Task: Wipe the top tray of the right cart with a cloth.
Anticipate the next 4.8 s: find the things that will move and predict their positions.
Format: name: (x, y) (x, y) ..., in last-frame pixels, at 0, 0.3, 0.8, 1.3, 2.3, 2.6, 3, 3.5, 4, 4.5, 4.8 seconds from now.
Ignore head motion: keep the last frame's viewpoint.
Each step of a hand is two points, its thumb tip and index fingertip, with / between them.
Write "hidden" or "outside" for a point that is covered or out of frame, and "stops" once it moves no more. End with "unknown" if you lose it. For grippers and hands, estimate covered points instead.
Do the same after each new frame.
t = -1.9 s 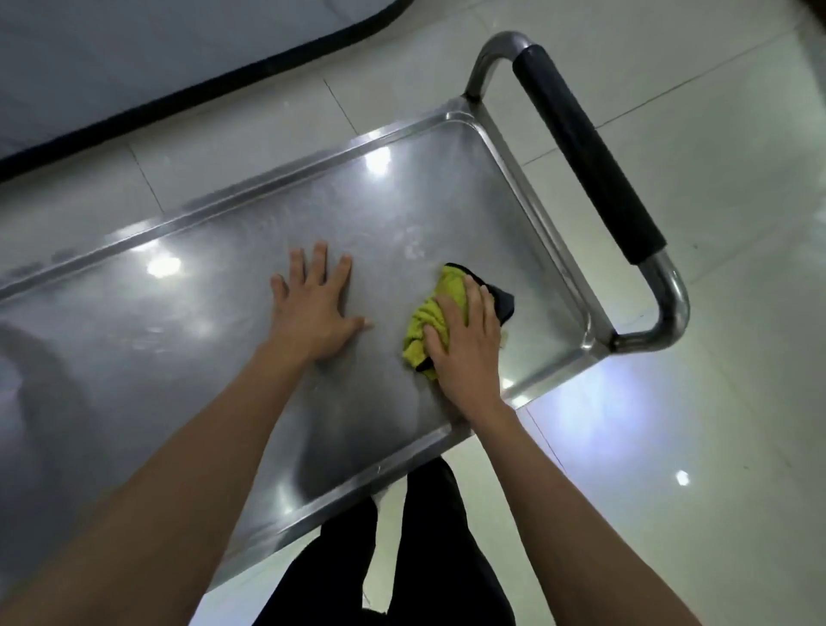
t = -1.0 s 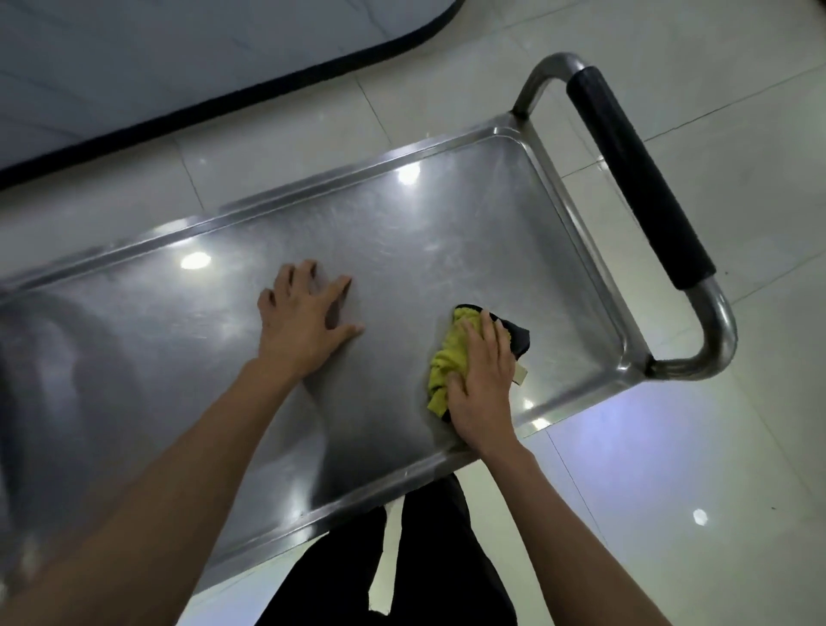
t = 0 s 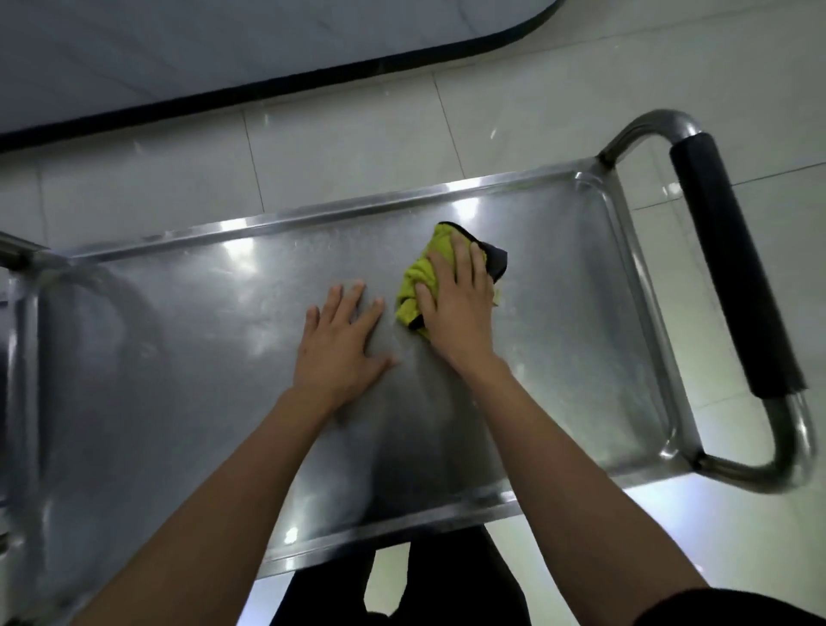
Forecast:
yellow-green and black cloth: (448, 275) (461, 440) (450, 517) (414, 329) (376, 387) (371, 531) (355, 529) (314, 308) (278, 241) (286, 515) (239, 554)
left hand: (397, 351)/(377, 294) (388, 373)/(374, 299) (382, 387)/(369, 311) (336, 375)/(317, 321) (311, 429)/(297, 369) (304, 435)/(293, 376) (260, 422)/(261, 377) (254, 421)/(239, 369) (250, 413)/(240, 365) (227, 430)/(225, 374) (176, 463)/(180, 422)
right hand: (424, 286)/(436, 255) (438, 450)/(455, 410) (420, 529)/(446, 486) (382, 337)/(404, 306) (344, 403)/(364, 373) (336, 543)/(362, 507) (321, 536)/(355, 497) (282, 317)/(306, 288) (249, 256)/(265, 233) (265, 534)/(278, 490) (225, 580)/(241, 536)

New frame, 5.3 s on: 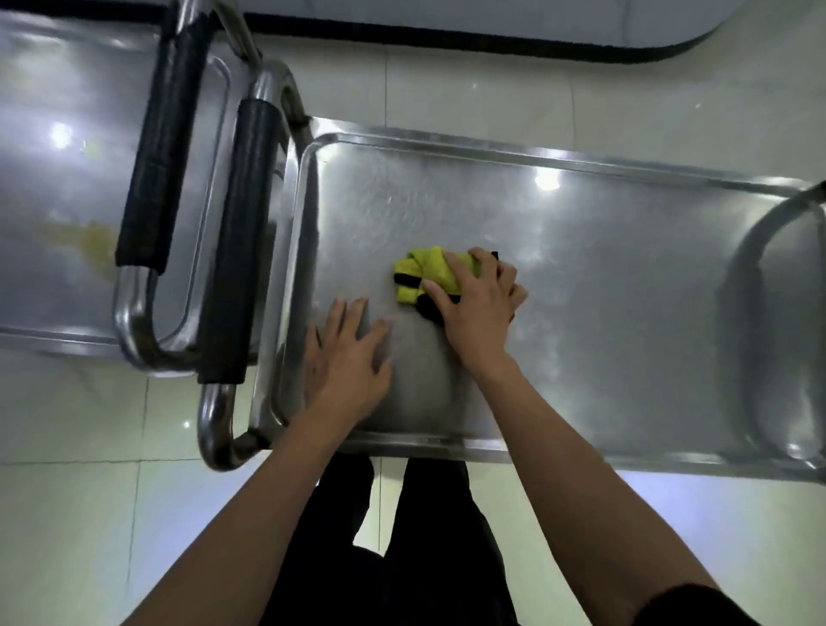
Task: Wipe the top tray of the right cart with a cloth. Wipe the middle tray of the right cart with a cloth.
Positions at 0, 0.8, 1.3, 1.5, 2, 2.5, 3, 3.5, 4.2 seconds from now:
yellow-green and black cloth: (443, 280) (416, 189) (343, 324) (310, 421) (301, 319) (318, 159) (385, 216) (484, 387) (499, 441)
left hand: (388, 358)/(386, 318) (396, 348)/(385, 321) (426, 443)/(414, 423) (431, 455)/(416, 430) (436, 447)/(419, 427) (419, 372)/(387, 356) (431, 380)/(386, 350) (411, 413)/(392, 379) (435, 528)/(420, 485)
right hand: (431, 279)/(450, 258) (430, 222)/(418, 180) (361, 348)/(339, 314) (338, 438)/(305, 421) (335, 328)/(302, 311) (344, 177)/(320, 146) (418, 238)/(393, 212) (470, 406)/(483, 381) (506, 461)/(504, 425)

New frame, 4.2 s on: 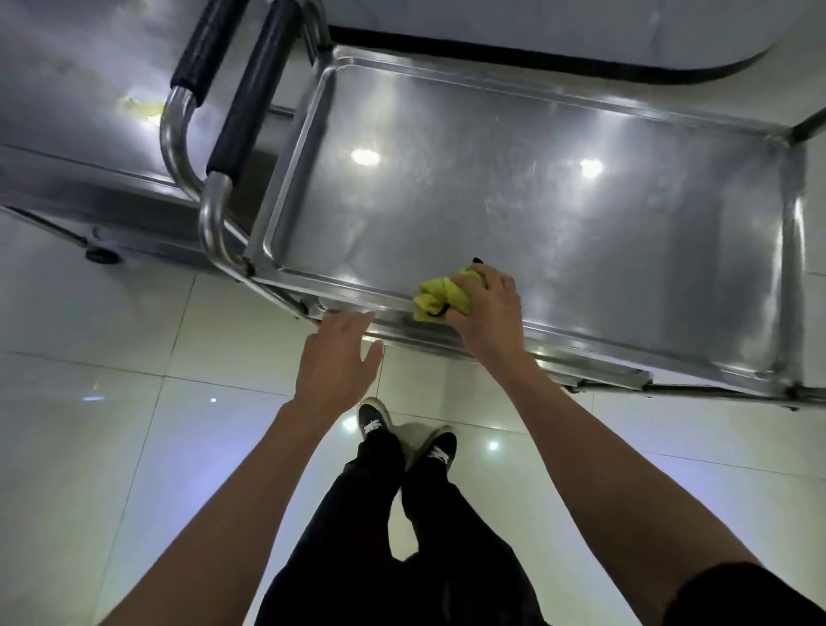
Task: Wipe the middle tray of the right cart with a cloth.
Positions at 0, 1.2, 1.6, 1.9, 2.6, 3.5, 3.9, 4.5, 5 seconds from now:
yellow-green and black cloth: (448, 294) (443, 350) (452, 331) (449, 333) (466, 316) (364, 287) (327, 283) (431, 299) (514, 321)
left hand: (377, 343)/(372, 312) (375, 352)/(380, 342) (386, 336)/(390, 335) (381, 334)/(389, 333) (402, 326)/(402, 326) (336, 337)/(340, 318) (332, 337)/(331, 313) (403, 334)/(402, 324) (411, 332)/(405, 324)
right hand: (452, 312)/(455, 283) (441, 361)/(446, 342) (457, 340)/(452, 321) (440, 331)/(443, 311) (452, 321)/(464, 297) (356, 298)/(357, 283) (323, 294)/(315, 276) (426, 309)/(425, 290) (505, 327)/(512, 308)

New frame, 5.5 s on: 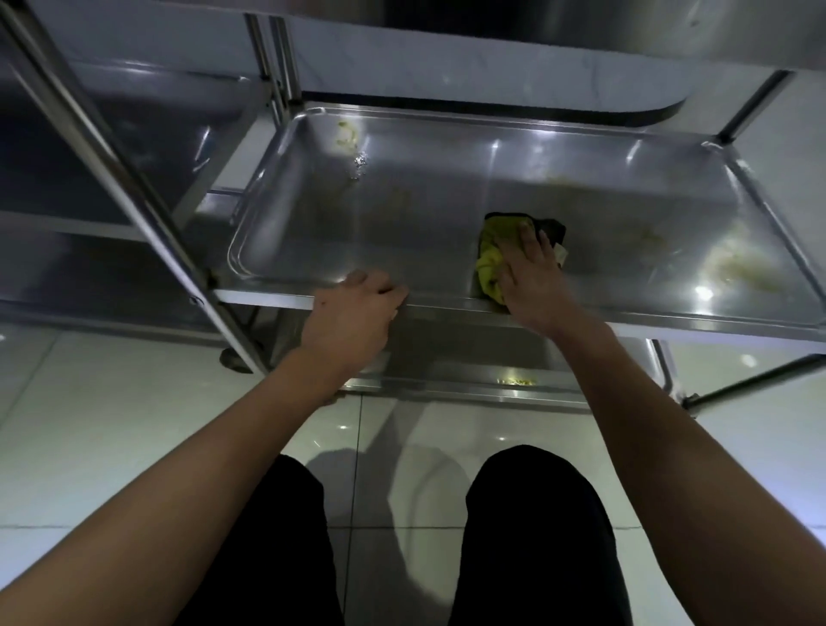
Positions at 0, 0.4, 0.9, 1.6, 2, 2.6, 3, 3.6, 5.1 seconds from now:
yellow-green and black cloth: (516, 254) (527, 275) (482, 245) (281, 217) (427, 217) (594, 232) (424, 207) (314, 191) (534, 287)
left hand: (385, 308)/(398, 292) (401, 333)/(404, 319) (321, 298)/(307, 288) (312, 300)/(299, 287) (319, 296)/(308, 289) (345, 263)/(330, 258) (339, 265)/(331, 256) (338, 262)/(330, 244) (447, 328)/(449, 299)
right hand: (506, 265)/(505, 230) (519, 287)/(514, 252) (461, 248)/(470, 217) (263, 225)/(255, 215) (416, 227)/(413, 208) (585, 239)/(568, 232) (414, 214)/(402, 211) (308, 195)/(291, 173) (525, 308)/(511, 275)

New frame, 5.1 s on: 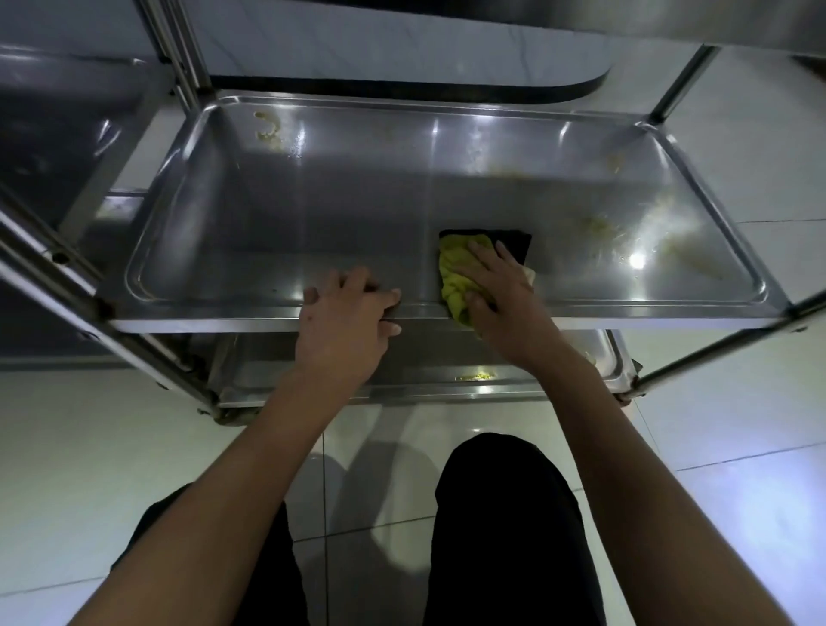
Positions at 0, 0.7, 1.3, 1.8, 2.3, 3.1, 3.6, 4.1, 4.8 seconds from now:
yellow-green and black cloth: (480, 270) (539, 277) (532, 271) (512, 269) (499, 274) (509, 280) (509, 274) (627, 265) (720, 259)
left hand: (396, 322)/(396, 292) (381, 314)/(384, 287) (474, 331)/(469, 288) (457, 345)/(460, 290) (443, 359)/(448, 297) (450, 339)/(454, 302) (467, 347)/(458, 308) (495, 336)/(471, 303) (518, 282)/(498, 288)
right hand: (473, 293)/(456, 260) (534, 294)/(522, 261) (529, 293)/(513, 270) (514, 285)/(499, 260) (498, 283)/(491, 254) (495, 289)/(483, 260) (496, 283)/(477, 263) (620, 279)/(602, 253) (710, 274)/(690, 250)

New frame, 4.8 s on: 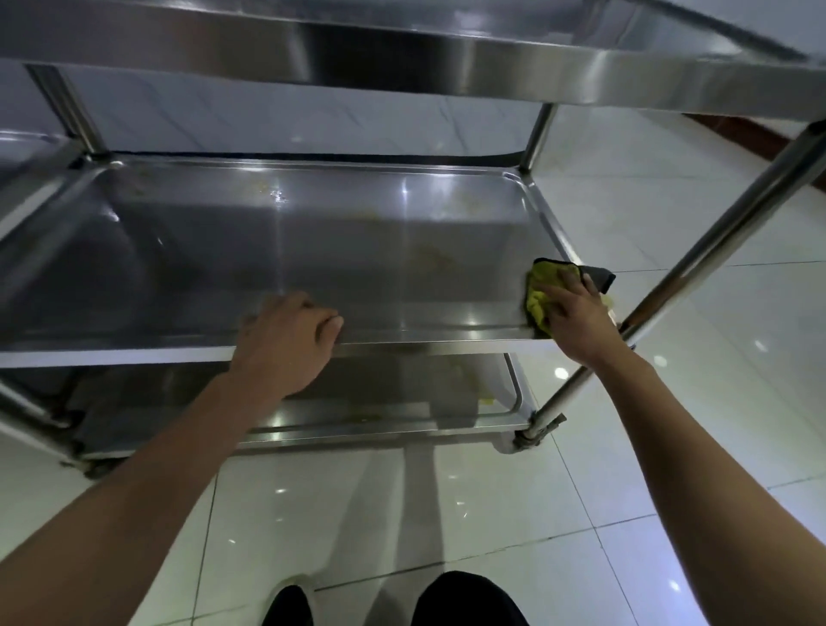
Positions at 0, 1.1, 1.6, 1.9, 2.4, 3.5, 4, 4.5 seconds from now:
yellow-green and black cloth: (563, 294) (459, 256) (545, 256) (419, 238) (288, 233) (577, 302) (499, 315) (438, 321)
left hand: (340, 318)/(334, 326) (324, 336)/(321, 329) (330, 315)/(312, 315) (325, 306)/(303, 305) (323, 309)/(307, 289) (392, 353)/(387, 324) (387, 356)/(384, 326) (354, 402)/(349, 354)
right hand: (554, 309)/(539, 287) (454, 266)/(440, 248) (528, 265)/(520, 252) (412, 249)/(398, 239) (294, 243)/(279, 223) (571, 319)/(554, 293) (484, 337)/(474, 310) (406, 357)/(407, 322)

